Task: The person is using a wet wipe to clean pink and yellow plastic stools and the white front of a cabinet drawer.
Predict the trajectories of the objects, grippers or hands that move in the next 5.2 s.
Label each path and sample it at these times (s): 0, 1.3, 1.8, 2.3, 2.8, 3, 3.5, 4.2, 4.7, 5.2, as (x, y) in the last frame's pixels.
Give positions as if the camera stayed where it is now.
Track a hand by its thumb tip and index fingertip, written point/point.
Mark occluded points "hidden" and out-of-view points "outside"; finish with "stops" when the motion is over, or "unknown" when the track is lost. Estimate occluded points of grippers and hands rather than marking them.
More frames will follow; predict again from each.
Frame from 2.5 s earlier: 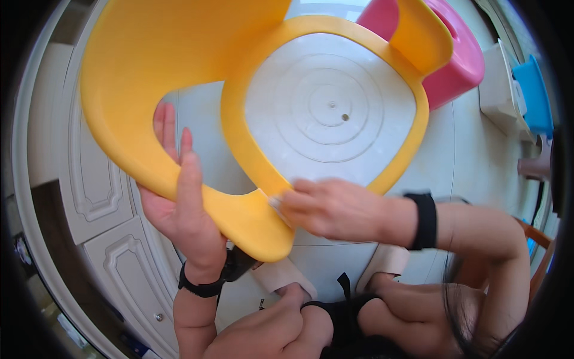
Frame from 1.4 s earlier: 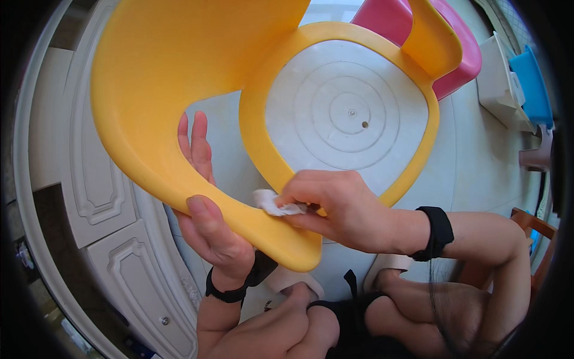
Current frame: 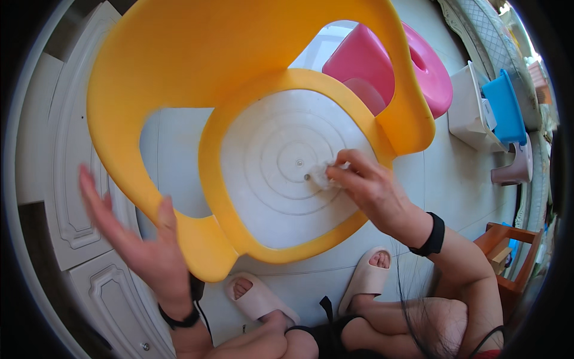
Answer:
yellow and white plastic chair: (269, 135) (281, 121) (279, 120) (272, 120) (279, 112) (279, 113) (278, 115) (277, 112) (289, 114) (290, 114)
crumpled white wet wipe: (323, 177) (312, 83) (304, 65) (214, 108) (293, 90) (295, 85) (279, 149) (228, 160) (302, 71) (311, 78)
left hand: (166, 209)/(107, 178) (302, 252)/(330, 224) (300, 247)/(326, 219) (298, 247)/(328, 217) (297, 241)/(323, 215) unknown
right hand: (345, 194)/(329, 181) (329, 98)/(322, 92) (321, 79)/(312, 75) (237, 111)/(232, 111) (299, 88)/(291, 75) (313, 78)/(299, 57) (299, 147)/(279, 143) (254, 160)/(239, 159) (313, 89)/(309, 90) (319, 82)/(322, 83)

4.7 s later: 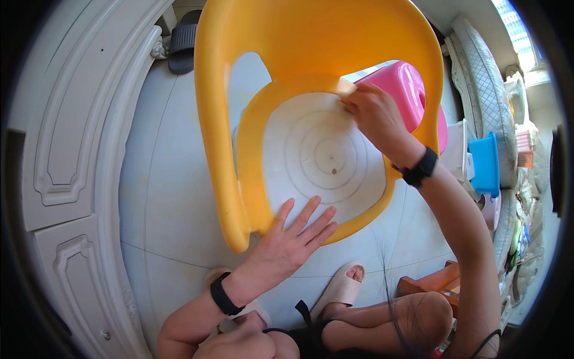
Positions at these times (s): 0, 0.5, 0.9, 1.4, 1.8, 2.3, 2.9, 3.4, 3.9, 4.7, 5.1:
yellow and white plastic chair: (314, 124) (316, 124) (318, 125) (314, 126) (317, 125) (332, 127) (368, 136) (353, 135) (351, 138) (342, 139) (342, 141)
crumpled white wet wipe: (344, 92) (347, 100) (361, 109) (353, 126) (338, 215) (347, 226) (377, 167) (379, 160) hidden hidden (378, 228)
left hand: (304, 245)/(332, 223) (300, 244)/(332, 223) (302, 243)/(333, 226) (288, 242)/(321, 228) (289, 254)/(319, 228) (331, 220)/(340, 216) (370, 173)/(376, 169) (374, 160)/(376, 158) (367, 174)/(375, 171) (374, 170)/(376, 167) (370, 228)/(371, 223)
right hand: (349, 110)/(344, 109) (354, 105)/(355, 107) (369, 116)/(368, 116) (361, 141)/(355, 138) (350, 230)/(349, 216) (416, 194)/(435, 178) (420, 172)/(424, 150) (424, 171)/(425, 149) (419, 175)/(421, 153) (424, 180)/(423, 154) (425, 184)/(422, 159)

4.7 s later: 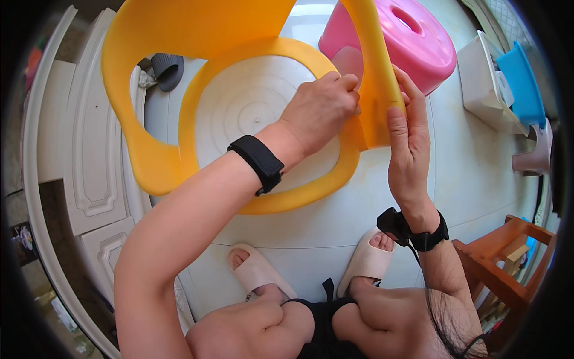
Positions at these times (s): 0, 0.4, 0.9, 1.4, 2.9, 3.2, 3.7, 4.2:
yellow and white plastic chair: (247, 94) (253, 96) (249, 99) (248, 91) (241, 92) (242, 89) (254, 75) (265, 70)
crumpled white wet wipe: hidden (363, 184) (355, 169) (350, 175) (361, 151) (328, 162) (311, 170) (216, 127)
left hand: (346, 113)/(348, 109) (351, 185)/(352, 178) (350, 135)/(340, 136) (348, 137)/(343, 138) (330, 168)/(341, 157) (310, 183)/(315, 172) (289, 189)/(301, 178) (199, 149)/(207, 132)
right hand: (395, 106)/(389, 71) (400, 111)/(394, 79) (383, 135)/(374, 111) (384, 120)/(372, 98) (377, 97)/(365, 74) (364, 101)/(357, 76) (376, 74)/(365, 57) (403, 76)/(391, 59)

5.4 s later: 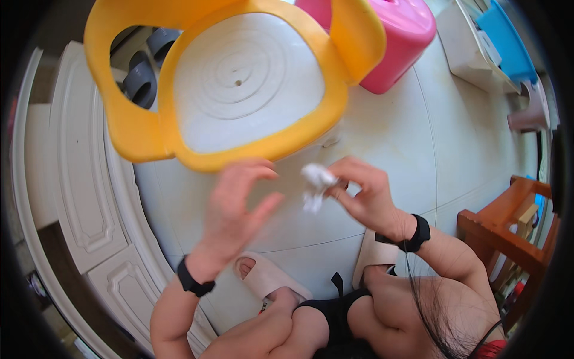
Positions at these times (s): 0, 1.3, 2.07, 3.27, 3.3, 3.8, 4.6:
yellow and white plastic chair: (233, 61) hidden hidden hidden hidden (197, 85) (180, 78)
crumpled white wet wipe: (317, 184) (298, 143) (300, 125) (283, 124) (285, 122) (291, 109) (245, 142)
right hand: (327, 191)/(323, 166) (303, 141)/(305, 138) (302, 121)/(307, 113) (290, 123)/(294, 118) (292, 121)/(296, 117) (283, 113)/(284, 111) (251, 131)/(253, 130)

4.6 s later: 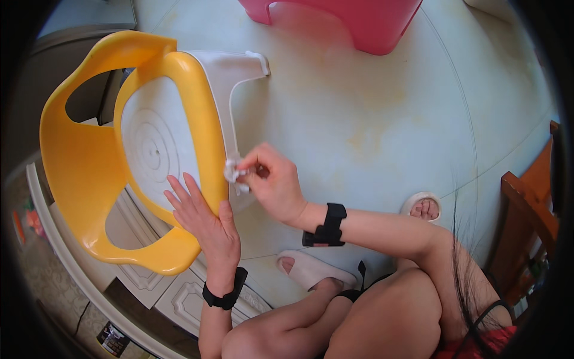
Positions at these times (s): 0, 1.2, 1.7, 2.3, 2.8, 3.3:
yellow and white plastic chair: (143, 148) hidden (137, 155) (144, 160) (144, 152) (173, 216)
crumpled white wet wipe: (236, 175) (225, 169) (256, 163) (270, 157) (281, 157) (284, 152)
right hand: (239, 160)/(240, 159) (241, 166)/(239, 164) (256, 165)/(259, 161) (273, 153)/(276, 149) (279, 158)/(283, 152) (280, 157)/(281, 148)

